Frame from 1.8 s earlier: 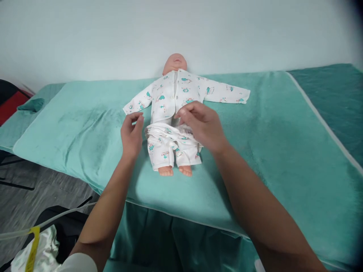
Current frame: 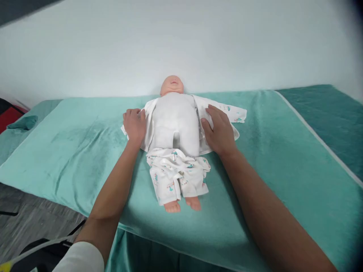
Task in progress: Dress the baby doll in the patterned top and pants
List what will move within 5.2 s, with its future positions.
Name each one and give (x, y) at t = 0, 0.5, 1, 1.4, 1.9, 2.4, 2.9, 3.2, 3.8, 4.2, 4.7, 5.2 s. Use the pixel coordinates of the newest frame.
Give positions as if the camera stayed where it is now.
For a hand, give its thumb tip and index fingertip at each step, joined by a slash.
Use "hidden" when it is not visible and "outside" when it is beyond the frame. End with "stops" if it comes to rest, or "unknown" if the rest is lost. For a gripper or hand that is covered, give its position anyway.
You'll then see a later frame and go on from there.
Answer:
white patterned baby top: (176, 121) (176, 121) (176, 120) (176, 121) (175, 121) (172, 114) stops
white patterned baby pants: (178, 174) (178, 174) (178, 174) (178, 174) (178, 174) (178, 174) (177, 175) (176, 176) (174, 162) (174, 160) (175, 163) (173, 164)
left hand: (142, 111)/(141, 113) (139, 105)/(138, 109) (134, 110)/(133, 113) (128, 117)/(130, 123) (121, 122)/(121, 122) (131, 120)/(133, 117) (171, 155)/(169, 152) (168, 163)/(170, 156) (160, 136)/(149, 139) (157, 133)/(146, 139) (159, 138)/(147, 142) (155, 136)/(147, 143)
right hand: (203, 119)/(202, 109) (210, 102)/(211, 102) (218, 101)/(223, 103) (223, 102)/(225, 102) (227, 105)/(228, 104) (211, 103)/(210, 104) (188, 164)/(187, 162) (185, 160)/(190, 156) (187, 129)/(187, 122) (190, 127)/(198, 121) (194, 138)/(202, 144) (196, 152)/(199, 149)

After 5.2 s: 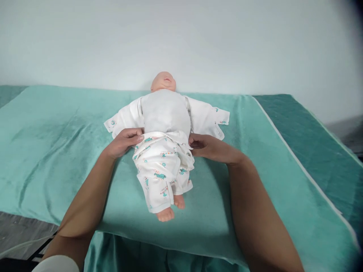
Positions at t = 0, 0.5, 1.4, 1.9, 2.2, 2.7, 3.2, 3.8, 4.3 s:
white patterned baby pants: (164, 167) (168, 161) (168, 155) (162, 155) (163, 156) (163, 155) (165, 152) (165, 153) (163, 155)
left hand: (145, 138)/(136, 144) (142, 142)/(138, 144) (137, 121)/(134, 125) (142, 125)/(139, 129) (144, 139)/(142, 134) (144, 137)/(143, 131) (150, 127)/(146, 124) (153, 128)/(152, 122) (150, 124)/(149, 125)
right hand: (187, 155)/(189, 151) (189, 140)/(194, 133) (194, 121)/(196, 130) (184, 132)/(185, 132) (184, 126)/(187, 131) (179, 134)/(183, 131) (177, 129)/(180, 122) (178, 125)/(182, 122) (179, 120)/(181, 120)

